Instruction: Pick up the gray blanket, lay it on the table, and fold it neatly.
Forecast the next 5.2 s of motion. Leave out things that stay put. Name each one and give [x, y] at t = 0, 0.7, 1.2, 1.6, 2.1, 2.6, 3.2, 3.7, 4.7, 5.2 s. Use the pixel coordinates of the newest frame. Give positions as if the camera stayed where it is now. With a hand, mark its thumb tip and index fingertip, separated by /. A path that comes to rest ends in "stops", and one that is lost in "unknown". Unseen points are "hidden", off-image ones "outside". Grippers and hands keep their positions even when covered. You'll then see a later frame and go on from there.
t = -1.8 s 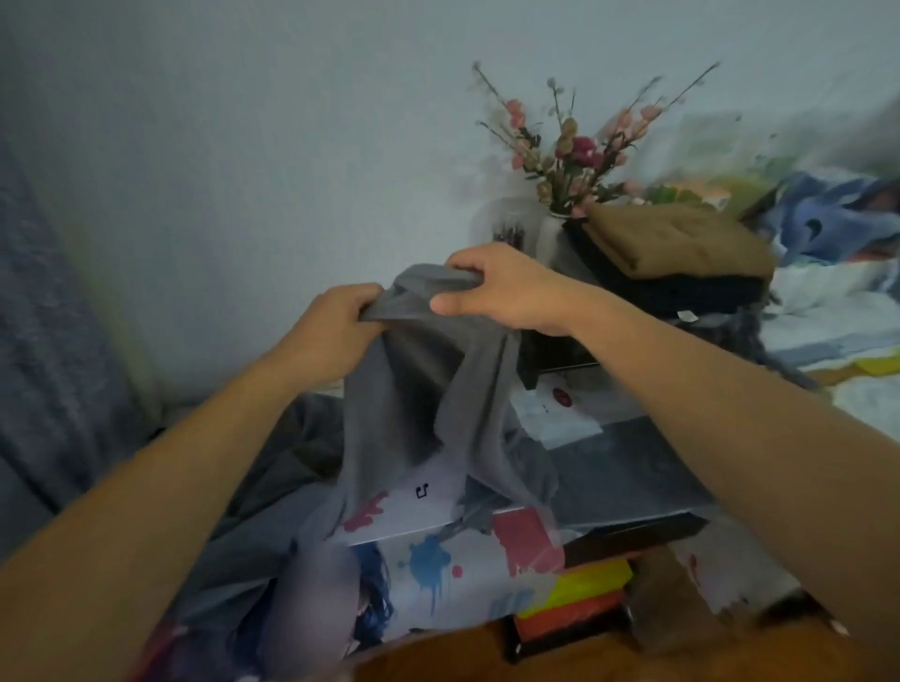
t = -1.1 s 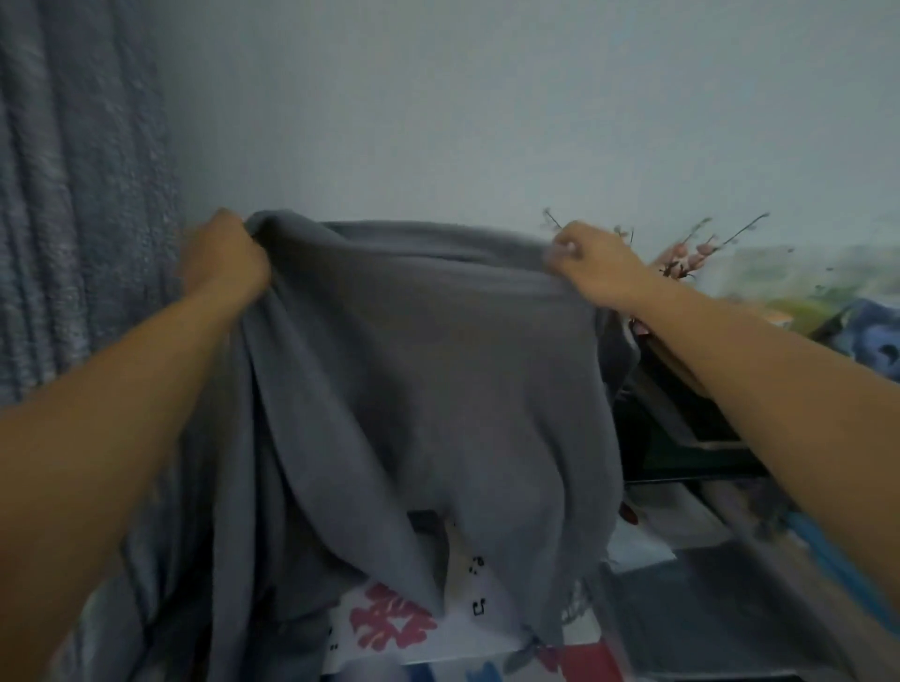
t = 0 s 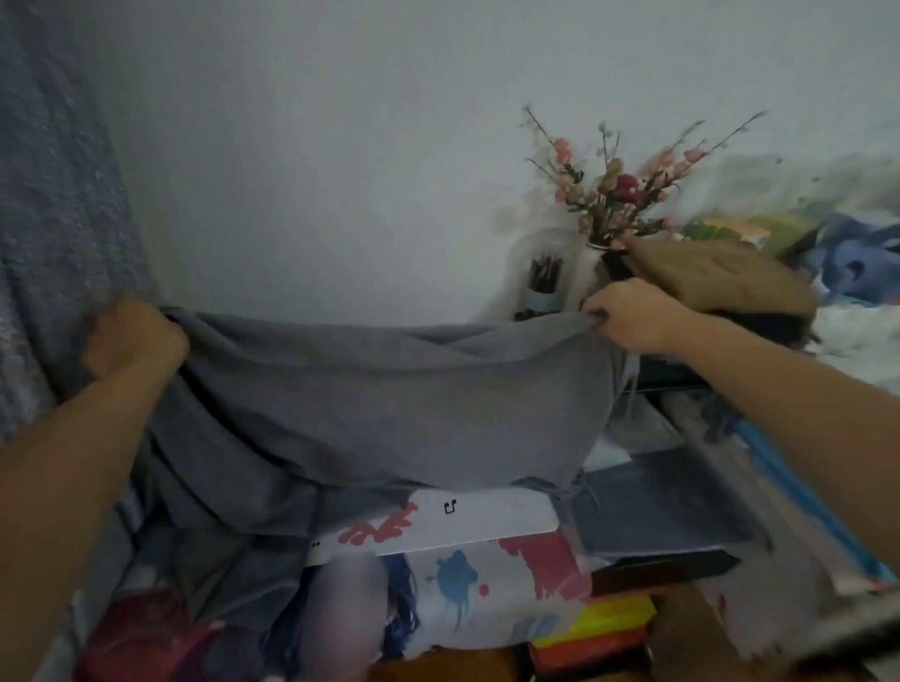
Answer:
gray fringed blanket: [359, 422] [392, 523] [431, 539] [426, 540] [401, 371] [324, 346] [455, 466] [457, 470] [392, 480] [424, 463]
left hand: [169, 332]/[127, 319] outside/[488, 673] outside/[516, 666] [471, 661]/[485, 646] [277, 261]/[288, 243] [252, 227]/[267, 216] [382, 548]/[388, 535] [473, 536]/[478, 513] [394, 560]/[352, 503] [420, 479]/[417, 483]
right hand: [587, 330]/[589, 336] outside [714, 590]/[711, 549] unknown

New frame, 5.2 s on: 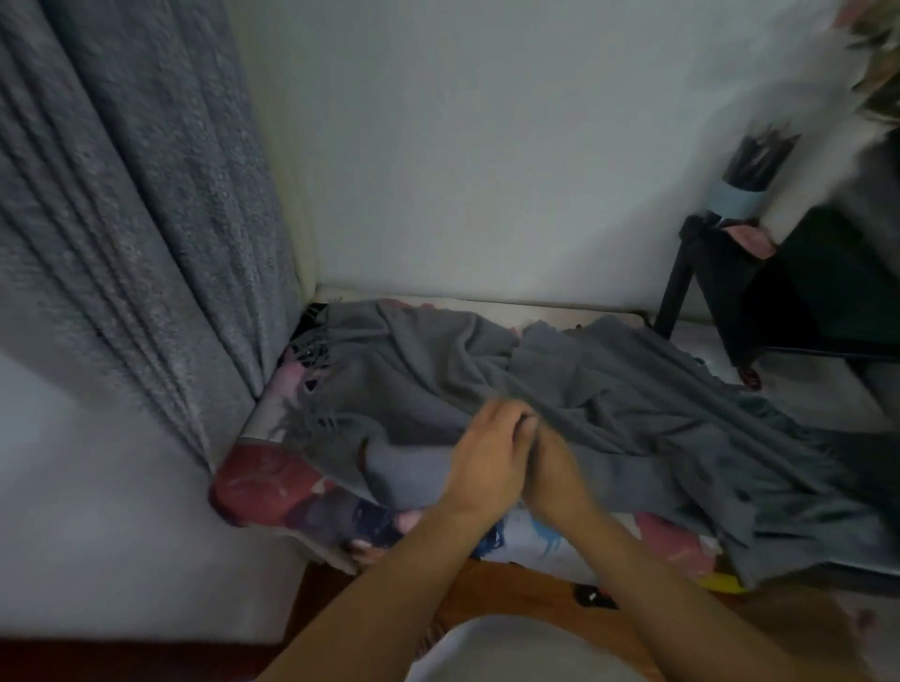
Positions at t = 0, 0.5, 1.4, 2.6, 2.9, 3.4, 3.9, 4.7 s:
gray fringed blanket: [541, 394] [518, 403] [494, 396] [498, 420] [518, 321] [508, 355] [489, 379] [475, 351]
left hand: [537, 415]/[530, 415] [493, 478]/[446, 418] [401, 414]/[391, 423] [303, 307]/[296, 327] [238, 169]/[237, 183] [486, 414]/[478, 415] [331, 281]/[343, 284] [401, 309]/[400, 293]
right hand: [499, 460]/[502, 434] [545, 342]/[541, 366] [439, 411]/[448, 410] [661, 472]/[651, 457] [765, 240]/[758, 236] [493, 401]/[501, 390] [649, 577]/[639, 546] [600, 415]/[607, 353]

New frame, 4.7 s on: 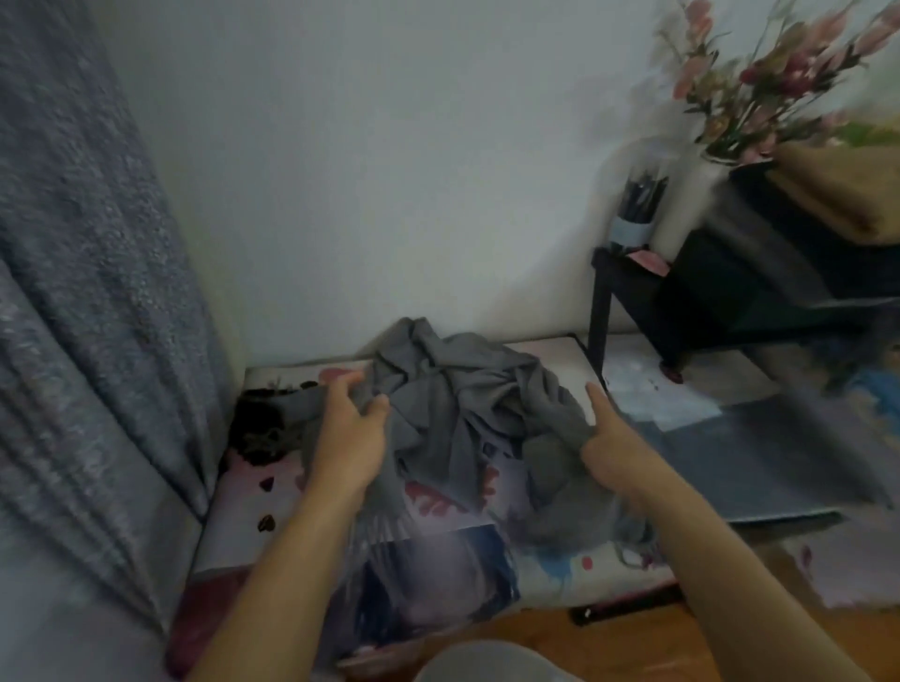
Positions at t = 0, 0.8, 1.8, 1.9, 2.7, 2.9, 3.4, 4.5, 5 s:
gray fringed blanket: [464, 415] [431, 421] [440, 436] [441, 435] [448, 437] [464, 442] [447, 445] [555, 479] [574, 500]
left hand: [383, 390]/[376, 373] [489, 486]/[456, 463] [494, 494]/[488, 487] [504, 504]/[496, 513] [479, 478]/[456, 504] [497, 530]/[493, 531] [434, 506]/[424, 484] [571, 567]/[564, 556] [519, 603]/[506, 639]
right hand: [593, 448]/[580, 387] [493, 396]/[486, 386] [492, 409]/[502, 364] [483, 416]/[495, 366] [510, 413]/[512, 436] [469, 492]/[451, 505] [471, 490]/[472, 483] [568, 552]/[542, 540] [628, 522]/[636, 581]

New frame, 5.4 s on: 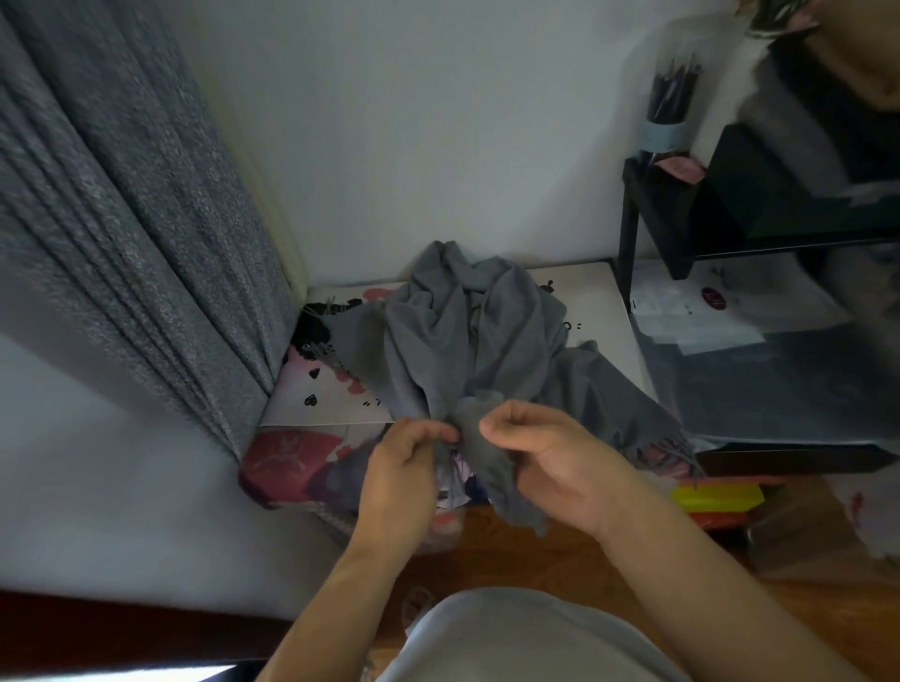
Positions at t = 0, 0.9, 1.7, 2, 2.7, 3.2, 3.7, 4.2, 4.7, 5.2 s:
gray fringed blanket: [471, 352] [496, 360] [491, 373] [489, 373] [503, 331] [474, 347] [448, 337] [452, 333] [472, 359] [463, 365]
left hand: [425, 437]/[457, 437] [463, 450]/[488, 449] [422, 439]/[449, 432] [436, 426]/[463, 432] [404, 444]/[402, 434] [415, 413]/[400, 432] [208, 402]/[212, 411] [304, 367]/[310, 391] [435, 410]/[447, 411] [441, 444]/[451, 436]
right hand: [476, 434]/[484, 435] [697, 439]/[688, 447] [534, 448]/[523, 451] [456, 463]/[462, 467] [738, 265]/[722, 265] [501, 417]/[503, 425] [618, 333]/[609, 341] [617, 307]/[610, 312] [444, 436]/[433, 423] [445, 437]/[443, 421]

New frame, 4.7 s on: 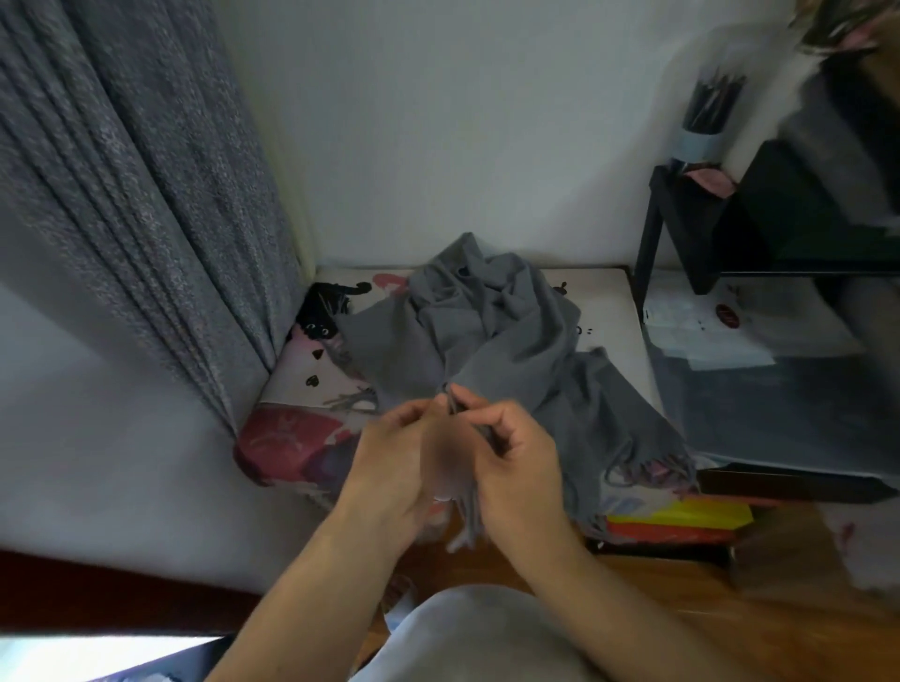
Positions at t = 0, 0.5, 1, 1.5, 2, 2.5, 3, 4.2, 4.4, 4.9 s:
gray fringed blanket: [492, 359] [484, 364] [486, 363] [492, 357] [464, 370] [450, 364] [447, 365] outside [403, 62] [425, 172]
left hand: [450, 407]/[463, 409] [453, 442]/[463, 435] [452, 439]/[460, 422] [432, 441]/[441, 427] [365, 462]/[371, 452] [324, 450]/[326, 441] [301, 444]/[303, 433] outside outside outside
right hand: [458, 435]/[447, 420] [460, 436]/[460, 419] [465, 434]/[460, 429] [461, 435]/[437, 432] [476, 398]/[452, 408] [455, 414]/[413, 398] [467, 377]/[467, 377] outside outside outside

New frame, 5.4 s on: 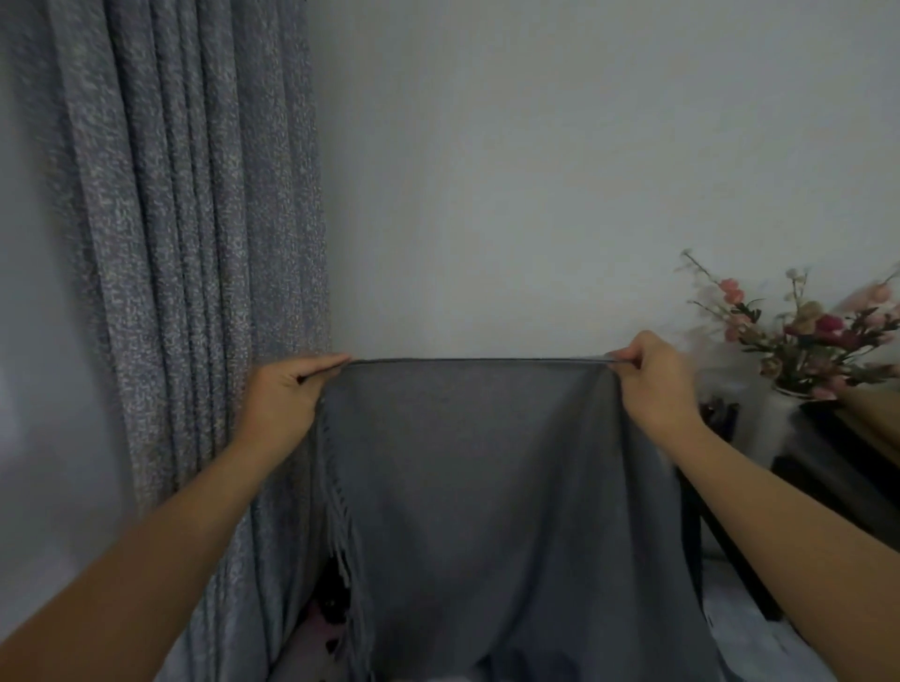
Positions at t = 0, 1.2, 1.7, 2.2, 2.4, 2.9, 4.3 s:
gray fringed blanket: [506, 527] [474, 627] outside outside outside [494, 659] [496, 628]
left hand: [336, 370]/[348, 352] [354, 442]/[366, 455] [456, 535]/[445, 552] [459, 531]/[439, 555] [455, 535]/[446, 555] [422, 479]/[420, 493] [338, 466]/[328, 467]
right hand: [619, 361]/[617, 363] [635, 640]/[630, 607] [472, 545]/[466, 531] [486, 556]/[468, 542] [503, 553]/[471, 530] [569, 529]/[550, 520] [815, 588]/[829, 600]

